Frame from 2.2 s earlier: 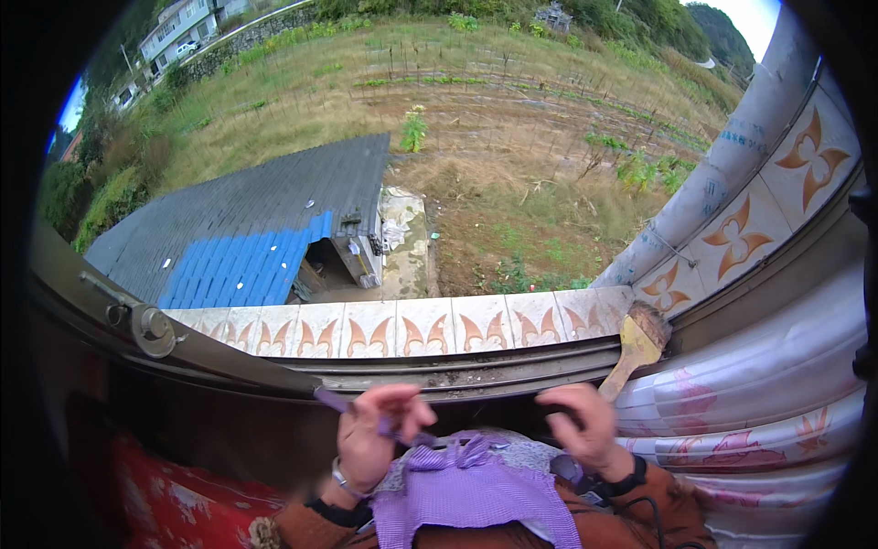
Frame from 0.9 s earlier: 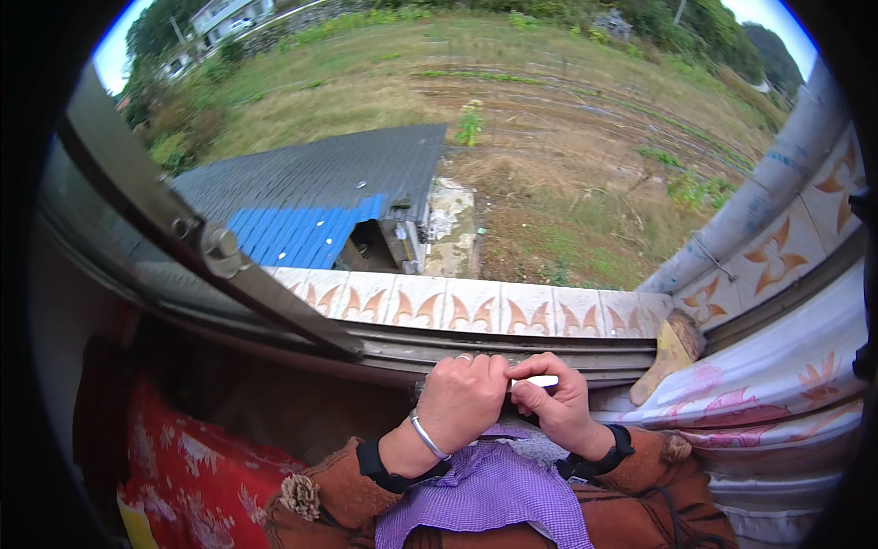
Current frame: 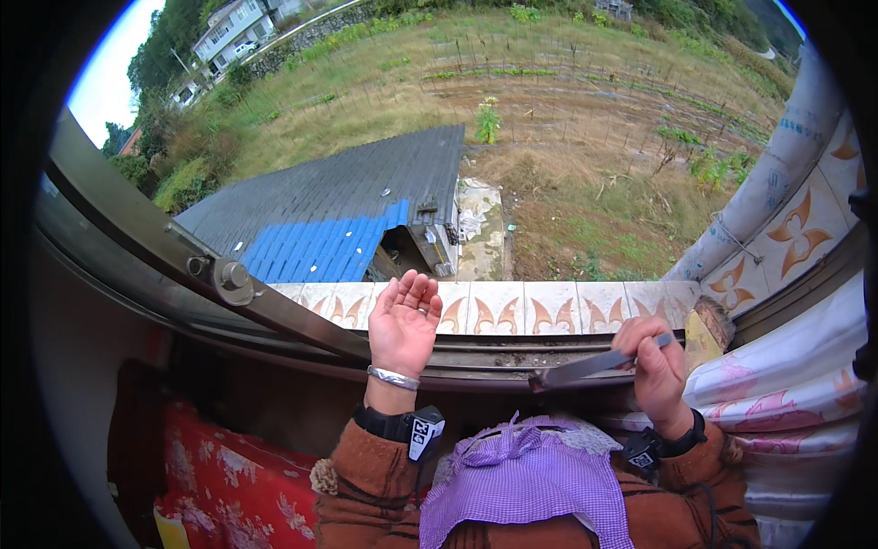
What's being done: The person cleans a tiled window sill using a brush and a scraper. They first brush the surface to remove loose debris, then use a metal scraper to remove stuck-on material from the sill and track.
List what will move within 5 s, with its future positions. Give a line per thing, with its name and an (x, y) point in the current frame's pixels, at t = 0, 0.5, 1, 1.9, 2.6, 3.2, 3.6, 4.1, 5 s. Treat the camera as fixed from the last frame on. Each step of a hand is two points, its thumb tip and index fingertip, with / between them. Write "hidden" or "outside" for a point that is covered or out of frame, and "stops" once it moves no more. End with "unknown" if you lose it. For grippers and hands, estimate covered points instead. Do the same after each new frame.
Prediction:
flat metal scraper: (601, 362) (613, 365) (638, 346) (635, 352) (623, 358) (579, 357) (579, 350) (578, 348) (591, 350)
left hand: (390, 278)/(409, 271) (415, 299)/(424, 294) (483, 385)/(489, 367) (491, 385)/(494, 366) (499, 387)/(507, 367) (513, 388)/(520, 366) (516, 388)/(528, 367) (524, 382)/(536, 362) (542, 378)/(552, 359)
right hand: (635, 343)/(625, 348) (630, 339)/(619, 355) (669, 323)/(653, 334) (660, 344)/(652, 347) (647, 351)/(640, 352) (601, 354)/(592, 352) (597, 347)/(588, 345) (585, 341)/(578, 343) (612, 345)/(606, 341)

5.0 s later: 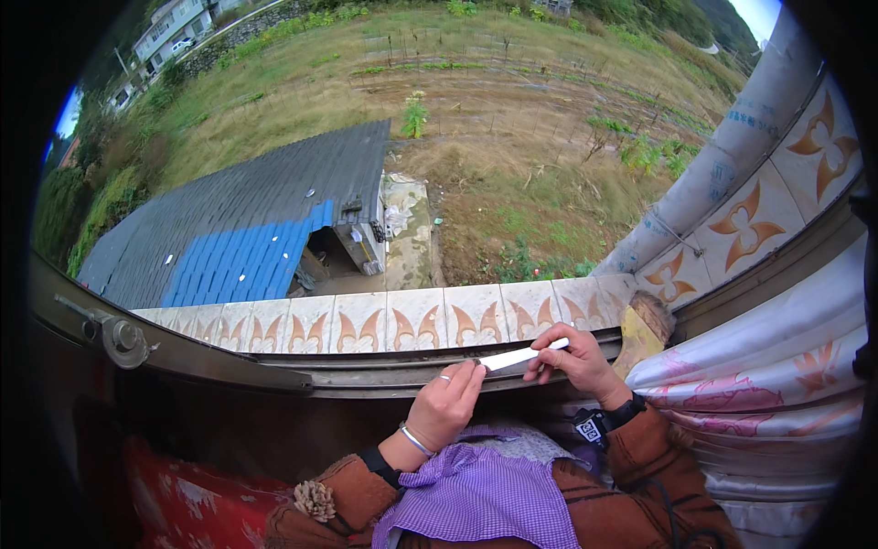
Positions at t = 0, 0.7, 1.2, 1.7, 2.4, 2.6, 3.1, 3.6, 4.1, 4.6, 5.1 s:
flat metal scraper: (521, 355) (546, 347) (524, 351) (546, 362) (487, 398) (514, 385) (523, 371) (492, 368) (487, 379) (569, 317) (516, 383)
left hand: (472, 388)/(480, 369) (483, 381)/(495, 361) (516, 379)/(517, 349) (430, 379)/(433, 366) (429, 395)/(439, 378) (428, 398)/(437, 378) (433, 398)/(437, 376) (438, 398)/(443, 371) (434, 383)/(446, 358) (404, 389)/(408, 373) (421, 401)/(427, 379)
right hand: (544, 349)/(537, 345) (574, 337)/(565, 335) (533, 338)/(533, 340) (576, 373)/(566, 363) (518, 432)/(499, 417) (534, 412)/(523, 399) (545, 371)/(535, 365) (517, 363)/(508, 358) (512, 375)/(499, 368) (599, 323)/(593, 316) (536, 400)/(530, 389)

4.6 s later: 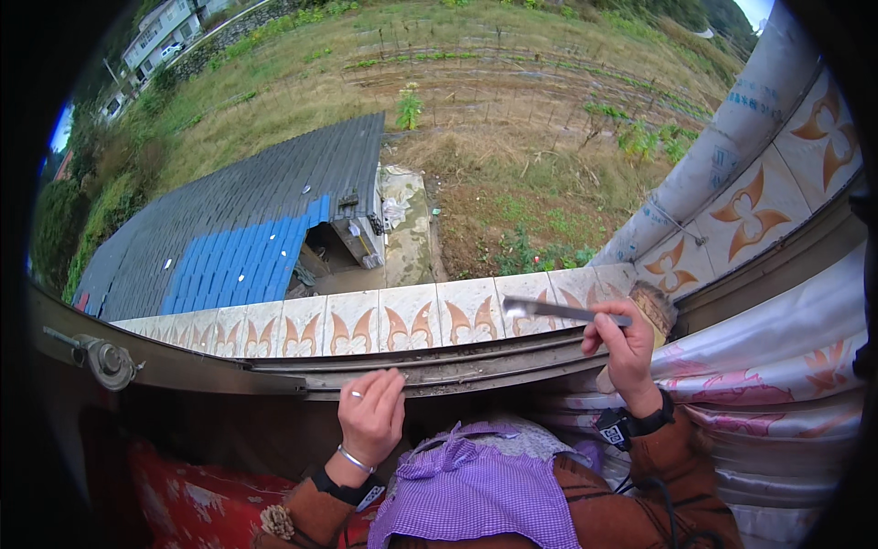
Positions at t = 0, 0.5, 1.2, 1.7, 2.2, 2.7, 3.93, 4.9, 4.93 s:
flat metal scraper: (565, 312) (512, 382) (490, 403) (499, 401) (499, 396) (458, 411) (502, 396) (497, 365) (493, 366)
left hand: (398, 390)/(401, 373) (417, 401)/(421, 378) (374, 415)/(378, 394) (389, 409)/(397, 390) (430, 405)/(439, 380) (377, 416)/(387, 395) (408, 411)/(420, 385) (421, 411)/(430, 377) (421, 411)/(430, 378)
right hand: (597, 318)/(590, 310) (533, 399)/(525, 388) (520, 434)/(505, 423) (523, 425)/(513, 413) (521, 422)/(508, 407) (488, 447)/(475, 434) (520, 412)/(517, 402) (528, 360)/(519, 355) (525, 359)/(516, 355)

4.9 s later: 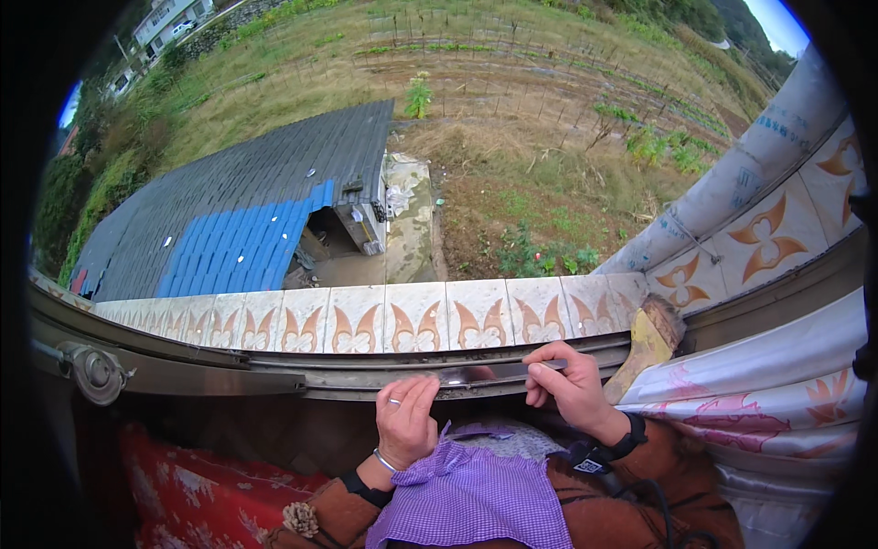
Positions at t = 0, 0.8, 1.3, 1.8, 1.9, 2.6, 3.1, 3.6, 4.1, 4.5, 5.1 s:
flat metal scraper: (501, 372) (488, 365) (552, 310) (526, 367) (505, 369) (530, 328) (535, 374) (473, 418) (519, 411) (576, 382) (506, 389)
left hand: (423, 413)/(435, 380) (427, 407)/(439, 383) (401, 375)/(421, 339) (403, 413)/(416, 378) (404, 413)/(416, 379) (408, 390)/(428, 356) (416, 409)/(435, 387) (457, 418)/(458, 398) (449, 413)/(453, 409) (414, 416)/(414, 400) (435, 415)/(434, 391)
right hand: (534, 368)/(525, 362) (515, 360)/(504, 357) (583, 317)/(575, 309) (541, 365)/(533, 360) (525, 368)/(517, 364) (556, 342)/(551, 334) (541, 383)/(541, 375) (485, 430)/(501, 416) (556, 400)/(547, 387) (605, 377)/(597, 371) (538, 385)/(530, 378)

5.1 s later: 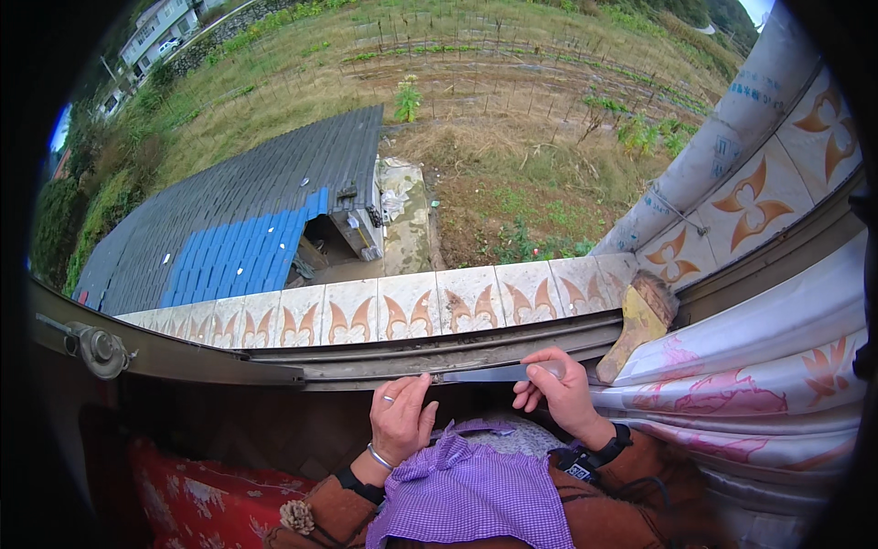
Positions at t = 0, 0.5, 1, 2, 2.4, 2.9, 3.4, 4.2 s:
flat metal scraper: (501, 373) (500, 372) (502, 356) (481, 369) (514, 312) (544, 366) (499, 373) (513, 327)
left hand: (432, 403)/(429, 378) (429, 401)/(427, 380) (427, 380)/(436, 358) (416, 405)/(415, 377) (400, 371)/(403, 329) (379, 408)/(371, 382) (399, 407)/(400, 380) (385, 385)/(391, 341)
right hand: (532, 367)/(524, 361) (527, 365)/(520, 361) (533, 343)/(525, 339) (509, 360)/(502, 354) (554, 316)/(546, 307) (578, 361)/(572, 354) (530, 368)/(521, 362) (549, 331)/(541, 322)

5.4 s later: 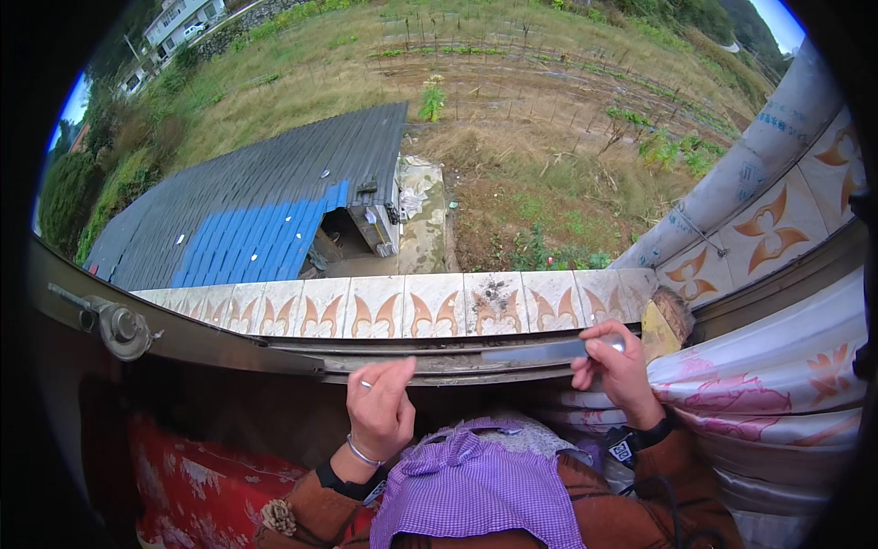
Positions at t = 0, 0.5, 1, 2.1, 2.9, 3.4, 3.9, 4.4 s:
flat metal scraper: (554, 351) (516, 367) (487, 372) (490, 376) (518, 374) (484, 362) (543, 358) (539, 359)
left hand: (397, 393)/(412, 362) (411, 402)/(423, 377) (407, 402)/(422, 377) (410, 404)/(422, 374) (385, 405)/(391, 377) (393, 393)/(401, 358) (430, 393)/(431, 366) (418, 393)/(424, 365)
right hand: (590, 342)/(582, 335) (545, 356)/(537, 351) (511, 366)/(505, 361) (519, 372)/(513, 366) (548, 371)/(542, 363) (523, 353)/(516, 345) (574, 352)/(568, 346) (572, 351)/(565, 345)

